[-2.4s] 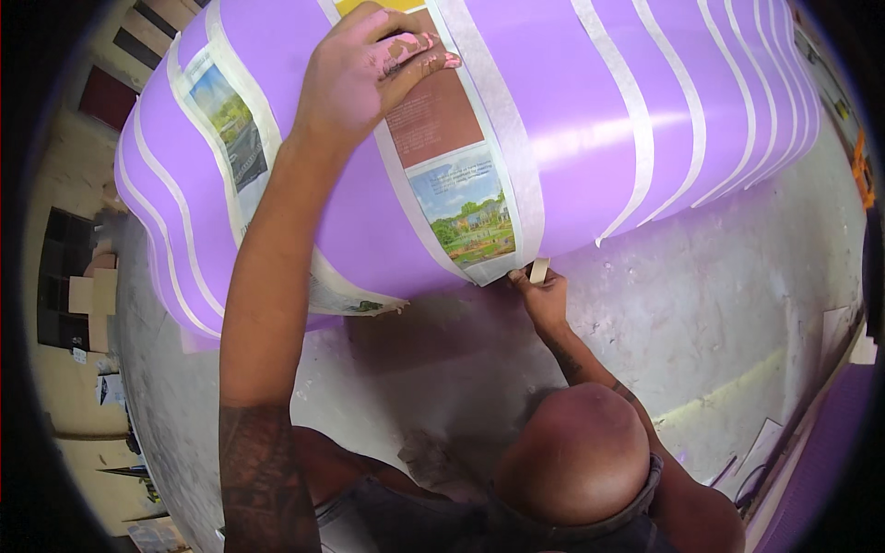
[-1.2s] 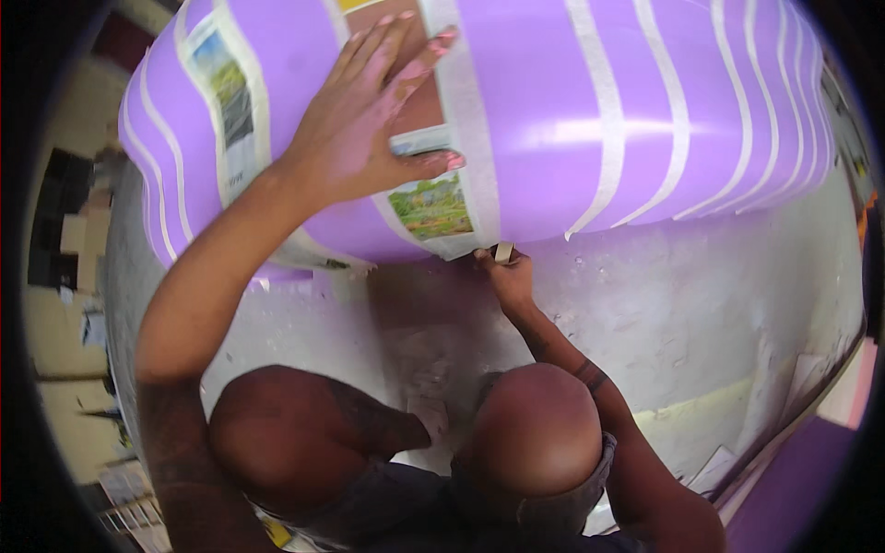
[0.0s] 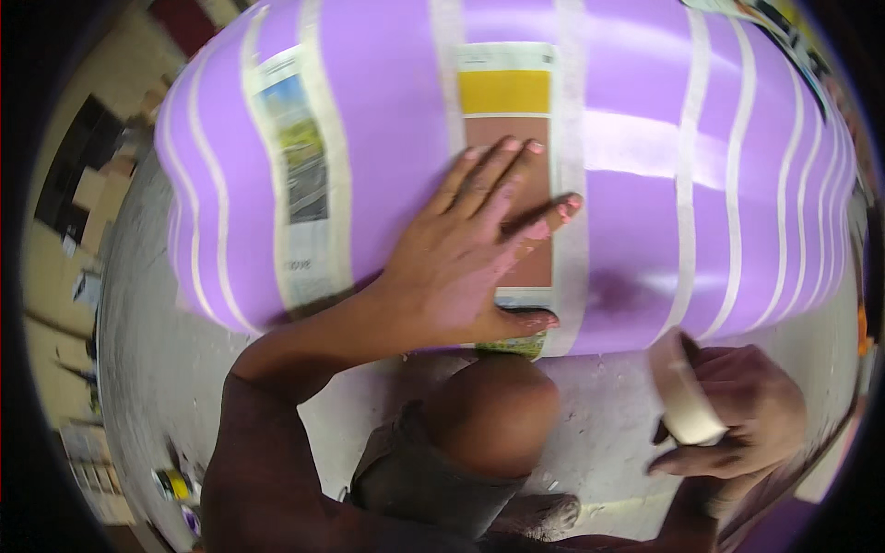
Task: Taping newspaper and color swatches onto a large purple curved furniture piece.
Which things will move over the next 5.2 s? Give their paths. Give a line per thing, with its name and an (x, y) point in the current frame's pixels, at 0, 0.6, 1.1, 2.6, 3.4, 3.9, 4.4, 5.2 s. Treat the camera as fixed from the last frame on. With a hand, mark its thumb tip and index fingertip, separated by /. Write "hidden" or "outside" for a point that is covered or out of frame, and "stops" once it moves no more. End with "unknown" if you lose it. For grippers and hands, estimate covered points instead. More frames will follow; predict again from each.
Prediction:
roll of cream masking tape: (686, 388) (689, 262) (656, 290) (575, 357) stops
left hand: (549, 321)/(580, 199) (584, 233)/(609, 166) (638, 277)/(647, 250) (551, 28)/(551, 18) (564, 33)/(558, 7) (566, 57)/(549, 2) (551, 78)/(552, 51) (554, 110)/(559, 71)
right hand: (655, 488)/(681, 436) (639, 302)/(653, 296) (612, 342)/(626, 323) (556, 356)/(541, 391) (558, 351)/(543, 388) (563, 343)/(549, 382) (560, 343)/(545, 382) (559, 349)/(550, 383)

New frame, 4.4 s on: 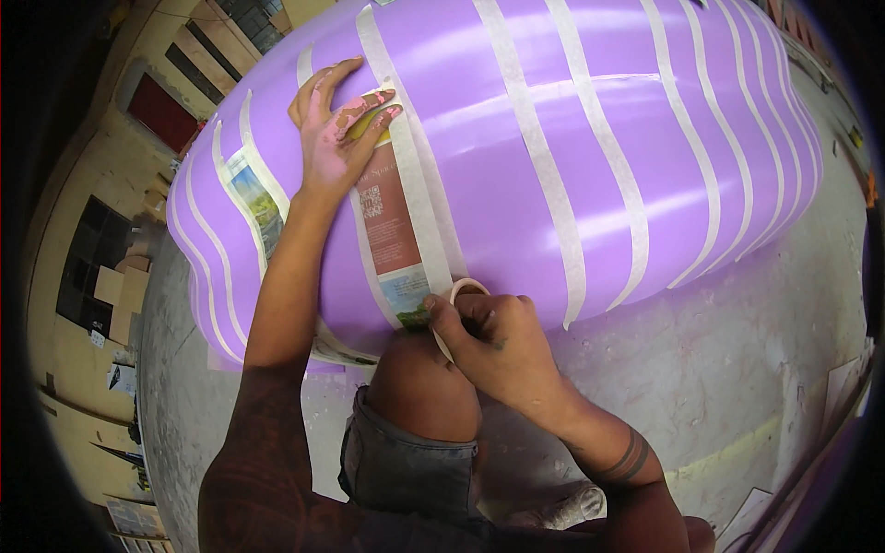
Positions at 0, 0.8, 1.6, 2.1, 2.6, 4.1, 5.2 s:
roll of cream masking tape: (462, 312) (456, 308) (455, 298) (436, 307) (445, 316) stops
left hand: (393, 115)/(386, 96) (406, 136)/(394, 108) (421, 170)/(406, 146) (418, 164)/(411, 145) (428, 186)/(414, 148) (413, 233)/(431, 186) (415, 238)/(448, 190)
right hand: (438, 302)/(450, 343) (428, 304)/(450, 341) (430, 312)/(453, 340) (422, 321)/(437, 352) (441, 323)/(440, 347) stops

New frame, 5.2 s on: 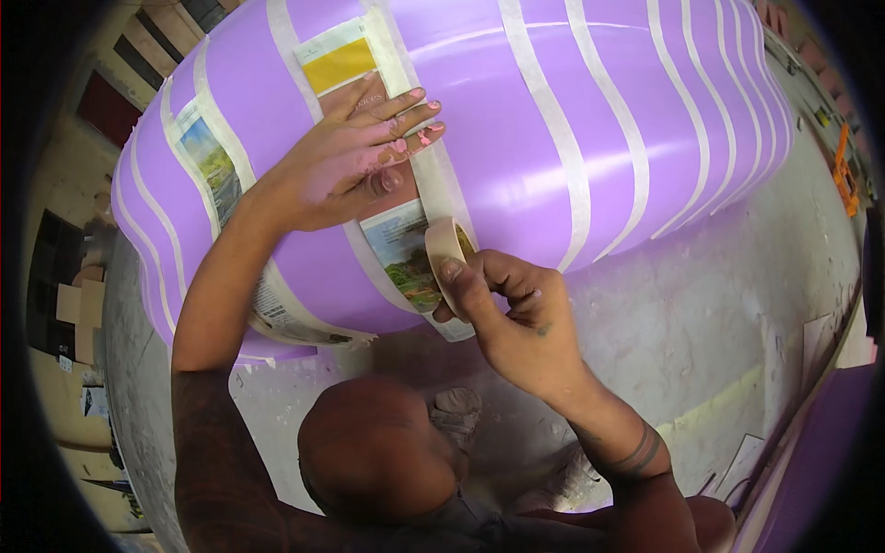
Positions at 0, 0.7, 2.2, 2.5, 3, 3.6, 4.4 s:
roll of cream masking tape: (452, 263) (467, 269) (482, 317) (482, 337) (483, 313) (483, 296) (482, 317)
left hand: (405, 181)/(441, 127) (394, 161)/(443, 105) (413, 243)/(441, 163) (421, 266)/(446, 158) (412, 266)/(458, 159) (430, 301)/(447, 213) (430, 328)/(452, 279)
right hand: (453, 270)/(442, 295) (469, 317)/(474, 301) (461, 318)/(474, 339) (462, 350)/(477, 368) (472, 313)/(485, 340) (469, 291)/(478, 329) (474, 339)/(481, 342)

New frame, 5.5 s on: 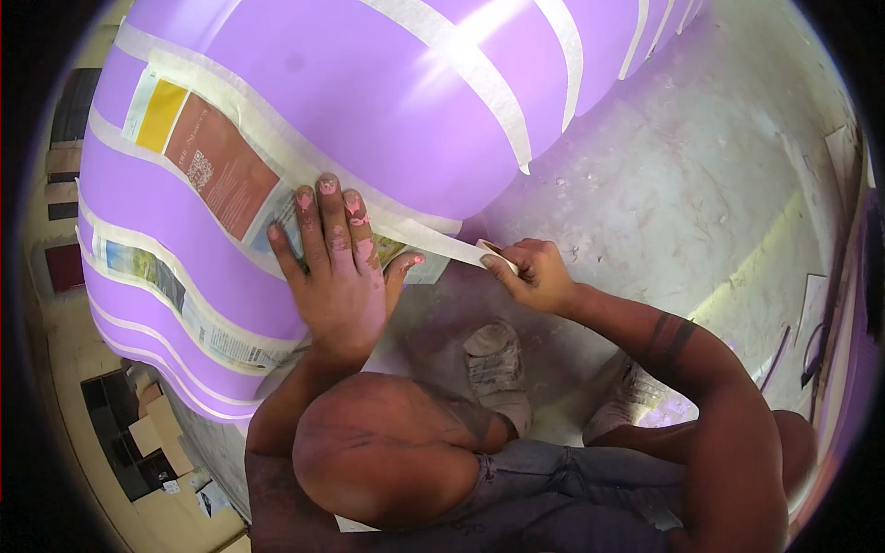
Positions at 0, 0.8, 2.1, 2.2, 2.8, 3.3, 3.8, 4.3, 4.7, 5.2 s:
roll of cream masking tape: (498, 257) (462, 244) (485, 251) (481, 251) (492, 251) (492, 253) (473, 246) stops
left hand: (417, 254)/(348, 190) (423, 250)/(357, 201) (463, 288)/(461, 256) (457, 300)/(450, 275) (425, 275)/(420, 277) (427, 266)/(426, 262) (432, 261)/(436, 264) (427, 255)/(437, 252) stops
right hand: (485, 261)/(493, 265) (447, 241)/(467, 256) (471, 254)/(483, 260) (467, 254)/(479, 262) (478, 251)/(489, 268) (477, 257)/(488, 271) (458, 252)/(470, 260) (454, 248)/(468, 257) (463, 253)/(473, 259) (454, 247)/(478, 260)

